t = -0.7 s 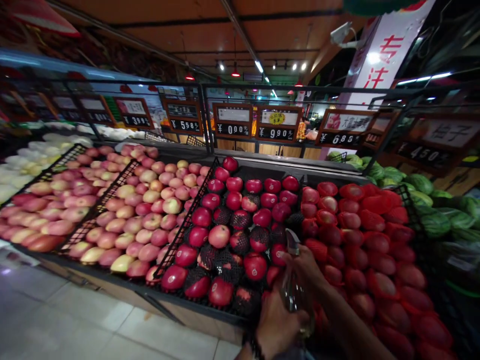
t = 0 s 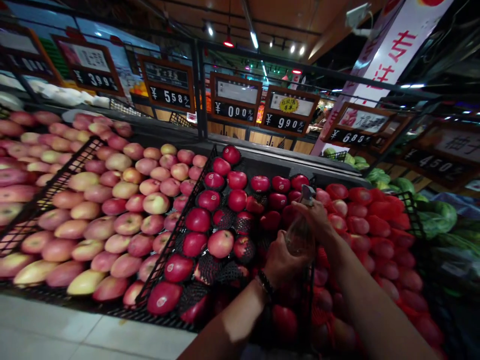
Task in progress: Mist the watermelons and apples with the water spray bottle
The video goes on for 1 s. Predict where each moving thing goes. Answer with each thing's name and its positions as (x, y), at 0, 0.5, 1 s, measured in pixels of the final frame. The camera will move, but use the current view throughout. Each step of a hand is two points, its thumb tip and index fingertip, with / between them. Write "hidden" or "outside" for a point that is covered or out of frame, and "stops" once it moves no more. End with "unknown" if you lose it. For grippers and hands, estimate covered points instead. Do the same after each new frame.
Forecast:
clear water spray bottle: (301, 231) (295, 308) outside
left hand: (318, 254)/(295, 241) (308, 348)/(288, 305) outside
right hand: (294, 203)/(301, 208) (283, 264)/(289, 266) outside

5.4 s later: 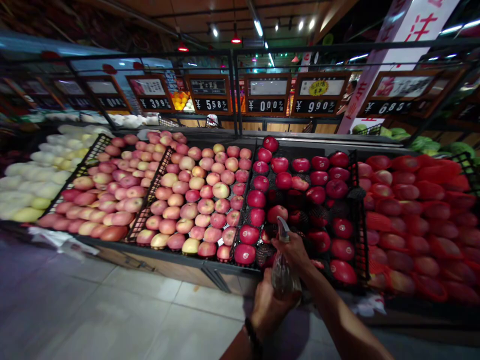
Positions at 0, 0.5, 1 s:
clear water spray bottle: (284, 271) (270, 291) (306, 315)
right hand: (273, 239)/(277, 242) (256, 260)/(258, 261) (297, 274)/(302, 280)

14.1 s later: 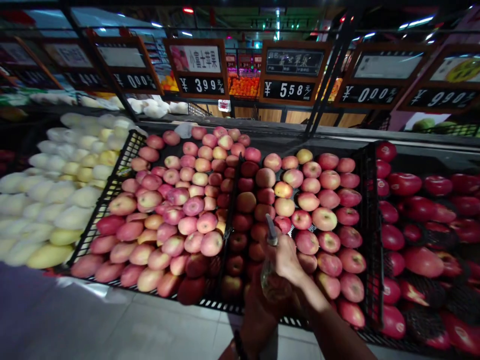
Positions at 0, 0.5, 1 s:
clear water spray bottle: (275, 275) (315, 305) (364, 342)

